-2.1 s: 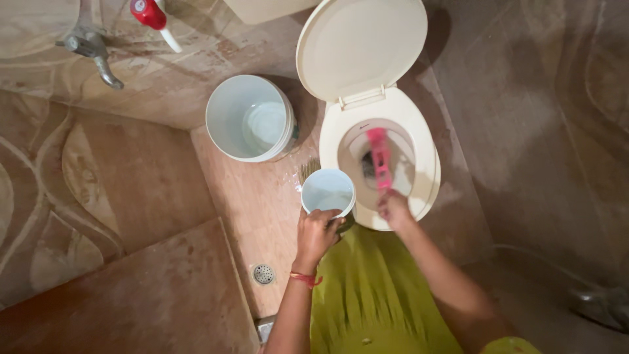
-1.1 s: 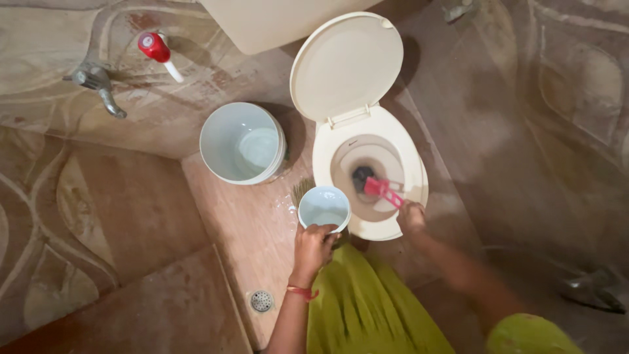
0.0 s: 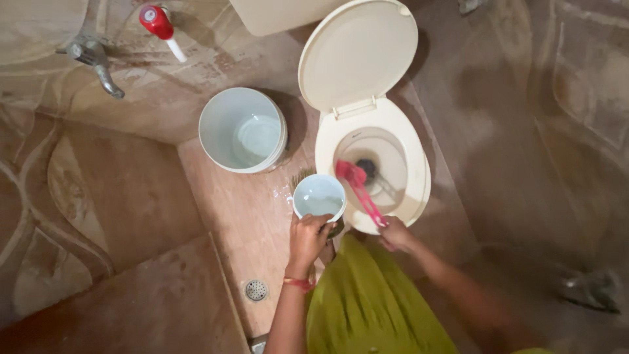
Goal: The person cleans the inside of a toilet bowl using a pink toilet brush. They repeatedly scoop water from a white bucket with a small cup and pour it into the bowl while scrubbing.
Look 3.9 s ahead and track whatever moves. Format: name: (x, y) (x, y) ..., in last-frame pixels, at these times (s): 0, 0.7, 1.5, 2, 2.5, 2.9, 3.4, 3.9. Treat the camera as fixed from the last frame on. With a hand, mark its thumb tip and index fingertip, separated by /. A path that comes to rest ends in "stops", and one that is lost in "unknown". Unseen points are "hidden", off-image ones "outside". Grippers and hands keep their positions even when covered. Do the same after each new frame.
pink toilet brush: (363, 195) (391, 194) (388, 192) (408, 184) (391, 198) (399, 180) (376, 216) (408, 164)
small white plastic cup: (319, 200) (324, 207) (337, 206) (330, 206) (328, 211) (319, 212) (332, 212) (330, 217)
left hand: (334, 224)/(332, 219) (338, 232)/(336, 226) (349, 230)/(348, 224) (345, 231)/(344, 225) (343, 234)/(341, 228) (331, 234)/(330, 229) (343, 235)/(342, 229) (342, 240)/(340, 235)
right hand: (379, 230)/(377, 229) (422, 203)/(420, 200) (416, 200)/(415, 199) (437, 197)/(435, 193) (423, 206)/(415, 204) (403, 190)/(403, 192) (399, 241)/(394, 237) (447, 187)/(443, 177)

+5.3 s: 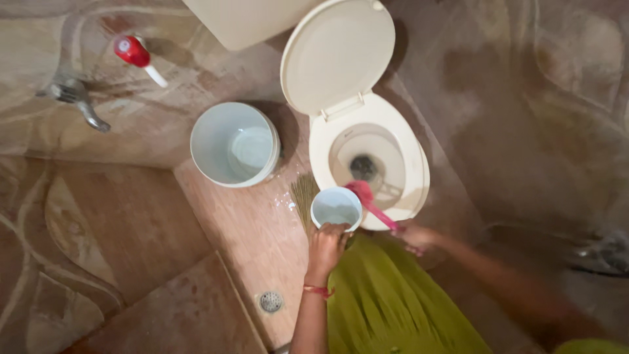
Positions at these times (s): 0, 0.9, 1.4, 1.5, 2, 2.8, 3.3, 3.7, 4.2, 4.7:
pink toilet brush: (374, 208) (401, 191) (377, 185) (386, 188) (357, 189) (376, 156) (428, 140) (444, 95) (382, 171) (379, 169)
left hand: (350, 233)/(348, 228) (355, 239)/(353, 232) (352, 232)/(350, 227) (352, 232)/(349, 226) (348, 234)/(347, 228) (351, 233)/(349, 226) (355, 239)/(351, 231) (359, 241)/(356, 232) (344, 230)/(338, 214) (337, 231)/(331, 228)
right hand: (395, 233)/(392, 231) (426, 204)/(427, 205) (399, 205)/(394, 198) (407, 205)/(408, 199) (379, 218)/(375, 216) (384, 192)/(382, 190) (448, 199)/(441, 186) (448, 156)/(446, 142) (394, 205)/(393, 203) (397, 203)/(393, 198)

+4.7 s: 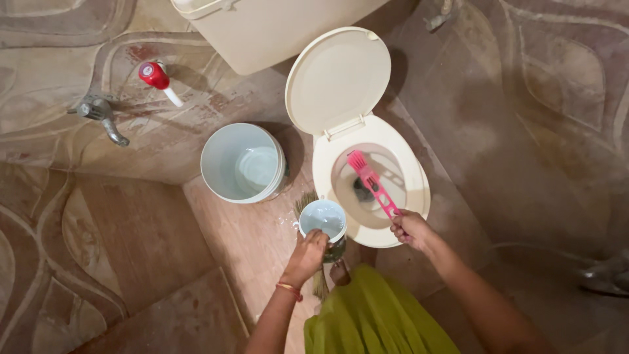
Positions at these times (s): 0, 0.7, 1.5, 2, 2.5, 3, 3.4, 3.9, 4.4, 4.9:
pink toilet brush: (375, 187) (367, 169) (339, 181) (367, 193) (366, 201) (385, 223) (376, 190) (408, 202) (395, 213) (394, 201)
small white plastic cup: (322, 223) (324, 198) (316, 241) (315, 247) (329, 256) (326, 257) (332, 255) (330, 250) (328, 251) (334, 251)
left hand: (330, 245)/(325, 242) (335, 220)/(328, 219) (327, 263)/(322, 259) (326, 271)/(322, 267) (339, 276)/(335, 273) (337, 283)/(333, 280) (341, 280)/(337, 279) (339, 275)/(334, 275) (339, 274)/(334, 273) (343, 274)/(339, 274)
right hand: (393, 220)/(389, 216) (398, 229)/(391, 208) (372, 237)/(367, 214) (405, 251)/(398, 228) (394, 240)/(385, 221) (416, 235)/(413, 232) (392, 219)/(387, 211) (428, 215)/(428, 213) (417, 224)/(416, 224) (414, 229)/(416, 226)

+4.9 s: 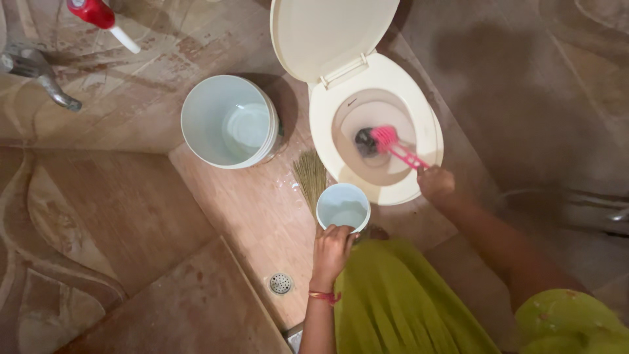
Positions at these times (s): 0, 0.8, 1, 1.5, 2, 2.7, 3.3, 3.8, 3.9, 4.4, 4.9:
pink toilet brush: (401, 152) (377, 144) (370, 170) (371, 162) (372, 156) (385, 140) (418, 137) (383, 165) (379, 139) (369, 174) (399, 160)
left hand: (355, 234)/(351, 233) (352, 241)/(347, 240) (354, 235)/(349, 235) (361, 238)/(357, 237) (363, 241)/(358, 240) (350, 237)/(346, 236) (350, 225)/(347, 213) (347, 228)/(346, 223) (347, 227)/(346, 222) (353, 224)/(351, 218) (358, 233)/(355, 228)
right hand: (424, 180)/(425, 177) (390, 174)/(385, 172) (401, 196)/(391, 187) (400, 193)/(396, 181) (401, 185)/(396, 176) (398, 173)/(394, 166) (456, 159)/(454, 161) (415, 173)/(412, 176) (407, 156)/(404, 158) (397, 197)/(392, 196) (415, 188)/(414, 185)

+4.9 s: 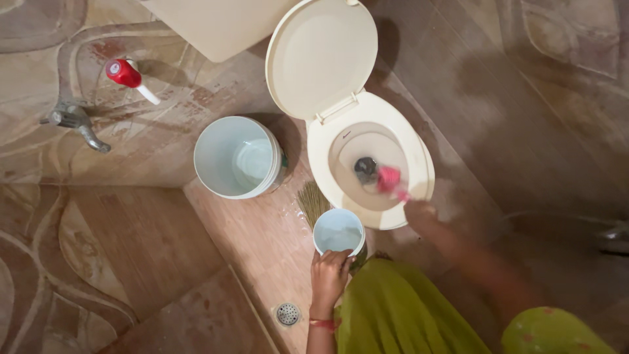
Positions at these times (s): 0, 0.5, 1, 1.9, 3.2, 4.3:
pink toilet brush: (396, 187) (384, 172) (381, 182) (377, 161) (387, 191) (433, 187)
small white plastic cup: (339, 233) (342, 237) (342, 235) (339, 224) (354, 257) (352, 288)
left hand: (353, 259)/(351, 254) (356, 263)/(354, 259) (357, 251)/(354, 244) (354, 245)/(351, 239) (370, 282)/(368, 273) (370, 311)/(366, 303)
right hand: (413, 214)/(412, 211) (394, 172)/(401, 172) (408, 215)/(402, 203) (397, 203)/(401, 200) (423, 242)/(418, 236) (456, 198)/(460, 193)

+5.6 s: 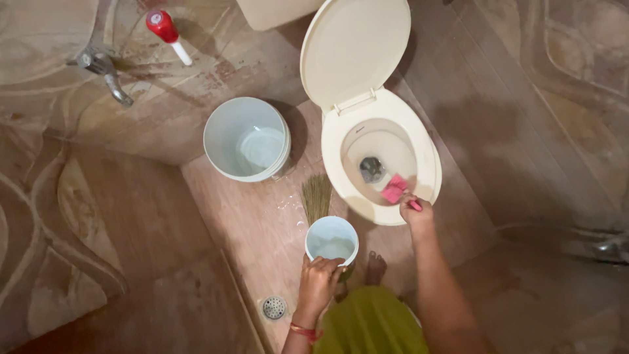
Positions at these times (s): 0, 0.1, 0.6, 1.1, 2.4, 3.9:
pink toilet brush: (403, 195) (407, 177) (412, 200) (392, 194) (374, 190) (410, 229)
small white plastic cup: (331, 242) (332, 242) (334, 226) (331, 233) (333, 252) (345, 254)
left hand: (344, 269)/(343, 265) (343, 266)/(342, 261) (348, 249)/(347, 244) (345, 254)/(344, 249) (342, 273)/(337, 270) (353, 276)/(349, 273)
right hand: (410, 190)/(409, 187) (406, 184)/(402, 182) (440, 209)/(436, 204) (426, 218)/(415, 208) (395, 226)/(395, 216) (435, 274)/(433, 271)

